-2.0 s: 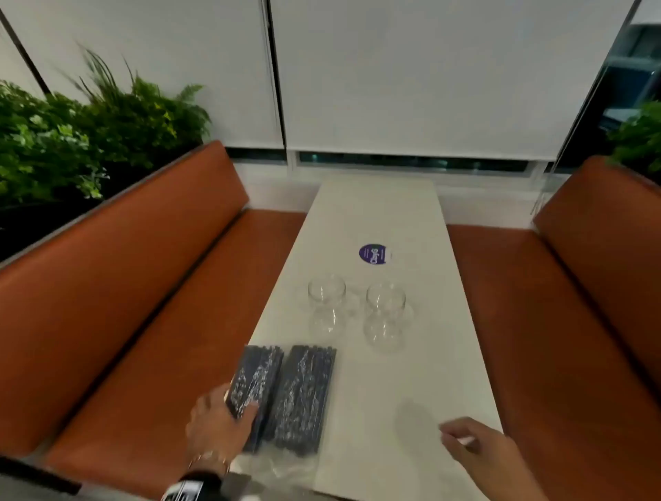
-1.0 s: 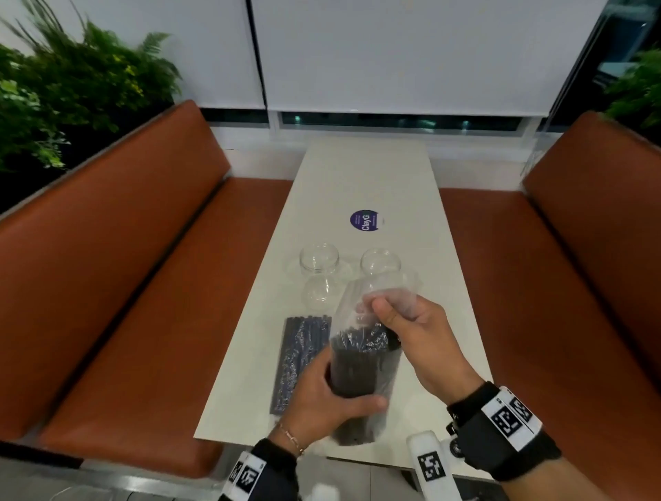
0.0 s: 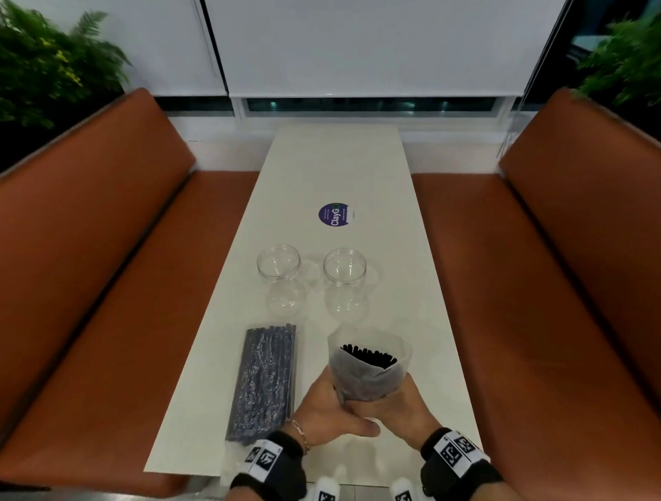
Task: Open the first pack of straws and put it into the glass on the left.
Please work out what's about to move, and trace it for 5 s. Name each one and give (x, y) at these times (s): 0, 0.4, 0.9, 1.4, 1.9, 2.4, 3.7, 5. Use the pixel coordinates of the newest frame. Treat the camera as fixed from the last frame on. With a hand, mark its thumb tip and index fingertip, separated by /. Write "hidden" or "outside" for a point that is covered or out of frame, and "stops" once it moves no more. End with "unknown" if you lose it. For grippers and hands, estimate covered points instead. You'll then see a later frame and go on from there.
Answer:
bundle of thin black straws: (368, 372) (370, 377) (367, 373) (366, 376) (381, 356) (252, 350) (260, 240) (273, 268)
narrow clear plastic wrapper: (368, 370) (365, 385) (362, 384) (357, 396) (359, 384) (202, 357) (217, 201) (203, 301)
clear glass jar: (282, 279) (282, 279) (282, 279) (282, 279) (282, 279) (282, 279) (270, 273) (277, 295)
left hand: (381, 428)/(367, 378) (391, 408)/(375, 379) (379, 409)/(374, 390) (399, 419)/(367, 369) (386, 405)/(372, 372) (251, 380)/(265, 325) (244, 189)/(245, 201) (168, 269)/(184, 272)

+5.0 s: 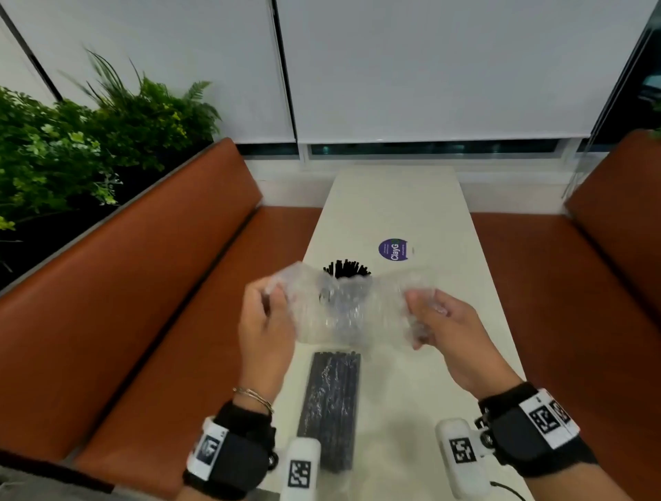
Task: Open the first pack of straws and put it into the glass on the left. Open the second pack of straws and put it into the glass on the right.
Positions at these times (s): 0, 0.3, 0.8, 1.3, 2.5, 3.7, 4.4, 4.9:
bundle of thick black straws: (330, 408) (330, 408) (322, 399) (292, 396) (430, 400) (406, 406) (416, 378) (418, 395)
narrow clear plastic wrapper: (351, 308) (417, 404) (491, 457) (491, 457) hidden hidden hidden hidden
wide clear plastic wrapper: (329, 421) (329, 421) (320, 404) (314, 402) (424, 369) (417, 388) (425, 373) (436, 402)
left hand: (277, 287)/(288, 291) (331, 385)/(333, 385) (358, 427)/(314, 416) (338, 406)/(357, 403) (380, 338)/(377, 333) (374, 373)/(370, 368) (463, 433)/(422, 332) (460, 425)/(424, 377)
right hand: (414, 292)/(401, 297) (485, 397)/(484, 409) (511, 445)/(530, 421) outside/(384, 424) (402, 341)/(398, 318) (506, 386)/(501, 329) (426, 402)/(429, 380) (417, 439)/(415, 410)

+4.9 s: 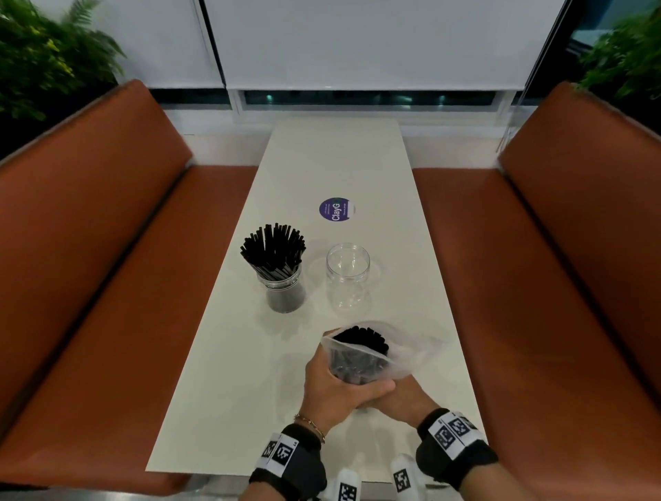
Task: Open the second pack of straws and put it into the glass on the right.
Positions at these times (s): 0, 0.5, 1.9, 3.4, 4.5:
bundle of thick black straws: (359, 353) (356, 355) (349, 356) (354, 355) (281, 311)
wide clear plastic wrapper: (378, 355) (373, 362) (337, 368) (338, 384) (267, 342)
left hand: (389, 386)/(357, 342) (387, 402)/(353, 340) (379, 398)/(357, 357) (367, 403)/(345, 369) (294, 382)/(282, 341)
right hand: (351, 403)/(348, 376) (348, 407)/(351, 379) (344, 396)/(339, 323) (336, 417)/(345, 360) (331, 290)/(346, 241)

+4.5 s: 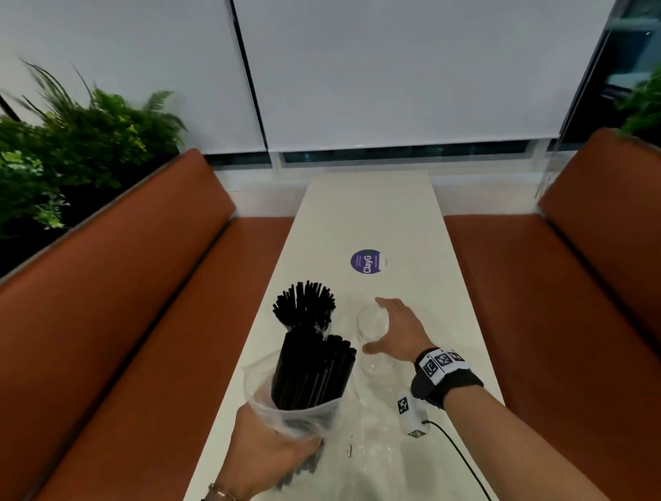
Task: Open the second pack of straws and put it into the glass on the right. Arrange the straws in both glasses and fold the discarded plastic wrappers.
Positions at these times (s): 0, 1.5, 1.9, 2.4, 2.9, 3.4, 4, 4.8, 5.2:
bundle of thick black straws: (310, 377) (400, 356) (410, 355) (409, 364) (409, 373) (404, 354) (384, 322) stops
wide clear plastic wrapper: (294, 411) (395, 351) (334, 330) (377, 335) (440, 342) (379, 275) (305, 418) outside (362, 481)
clear glass jar: (375, 336) (408, 378) (412, 377) (408, 378) (404, 379) (401, 380) (386, 355) stops
left hand: (321, 459)/(309, 411) (364, 385)/(369, 358) (377, 369)/(382, 348) unknown
right hand: (361, 351)/(377, 299) (402, 405)/(402, 355) (396, 405)/(402, 372) unknown

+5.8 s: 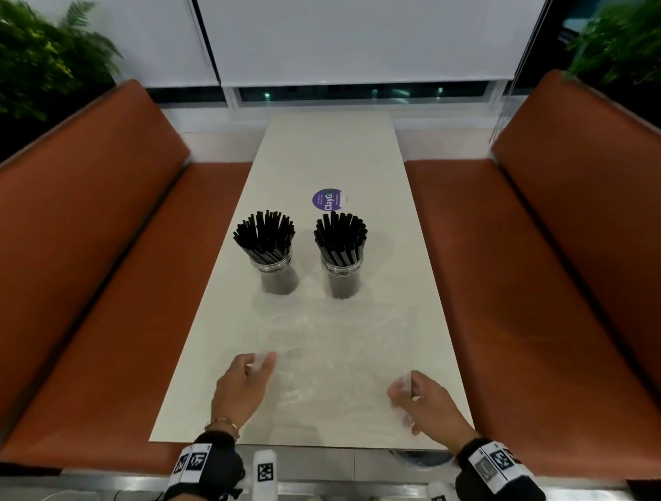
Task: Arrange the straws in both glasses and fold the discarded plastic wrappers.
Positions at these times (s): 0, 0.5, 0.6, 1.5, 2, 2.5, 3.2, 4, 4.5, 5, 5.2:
bundle of thin black straws: (268, 247) (268, 247) (268, 247) (268, 247) (268, 247) (268, 247) (268, 247) (262, 234) (268, 237) (277, 244) (277, 243)
bundle of thick black straws: (341, 249) (341, 249) (341, 249) (330, 234) (335, 243) (335, 247) (334, 239) (340, 239) stops
wide clear plastic wrapper: (336, 367) (321, 369) stops
clear glass jar: (275, 273) (275, 273) (275, 273) (275, 273) (275, 273) (275, 273) (275, 273) (267, 265) (262, 260) (273, 262) (273, 264)
clear glass jar: (342, 277) (342, 277) (342, 277) (339, 269) (337, 264) (336, 264) (333, 272) stops
left hand: (273, 354)/(262, 366) (271, 378)/(235, 367) (269, 380)/(235, 368) (326, 235)/(347, 237) (352, 272)/(327, 238) (353, 271)/(329, 236) (349, 288)/(310, 254) unknown
right hand: (393, 386)/(399, 395) (389, 387)/(400, 369) (387, 377)/(402, 349) (293, 241)/(327, 201) (322, 227)/(321, 221) (325, 234)/(318, 226) (316, 232)/(317, 207) (212, 258)/(281, 211) (245, 231)/(252, 212) (260, 235)/(256, 219) (256, 243)/(259, 211)

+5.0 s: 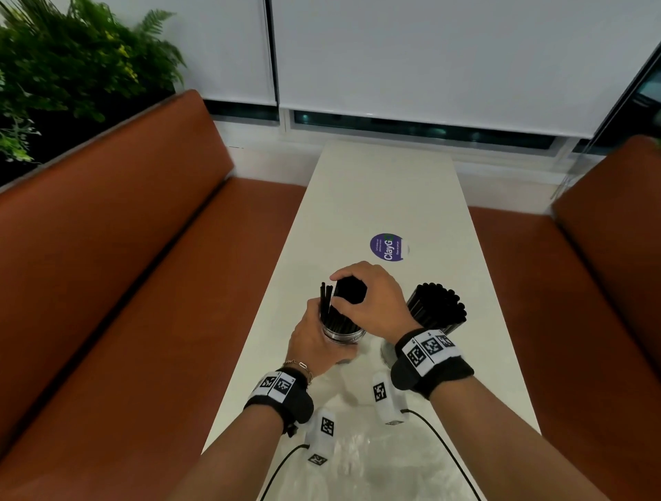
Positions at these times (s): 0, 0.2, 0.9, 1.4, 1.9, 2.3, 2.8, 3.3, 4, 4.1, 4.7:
wide clear plastic wrapper: (362, 455) (362, 455) (362, 455) (362, 455) (362, 455) (362, 455) (362, 455) (362, 455) (396, 476) (400, 475) outside
left hand: (354, 349)/(329, 306) (356, 349)/(331, 307) (360, 351)/(331, 302) (358, 352)/(330, 302) (362, 353)/(330, 301) (362, 357)/(313, 295) (351, 379)/(303, 313) outside/(286, 468) outside/(312, 474) outside/(321, 472) outside
right hand: (335, 300)/(333, 279) (331, 311)/(338, 271) (334, 279)/(332, 284) (339, 280)/(337, 290) (337, 283)/(334, 280) (335, 275)/(333, 267) (377, 280)/(371, 269) outside/(469, 476) outside outside outside

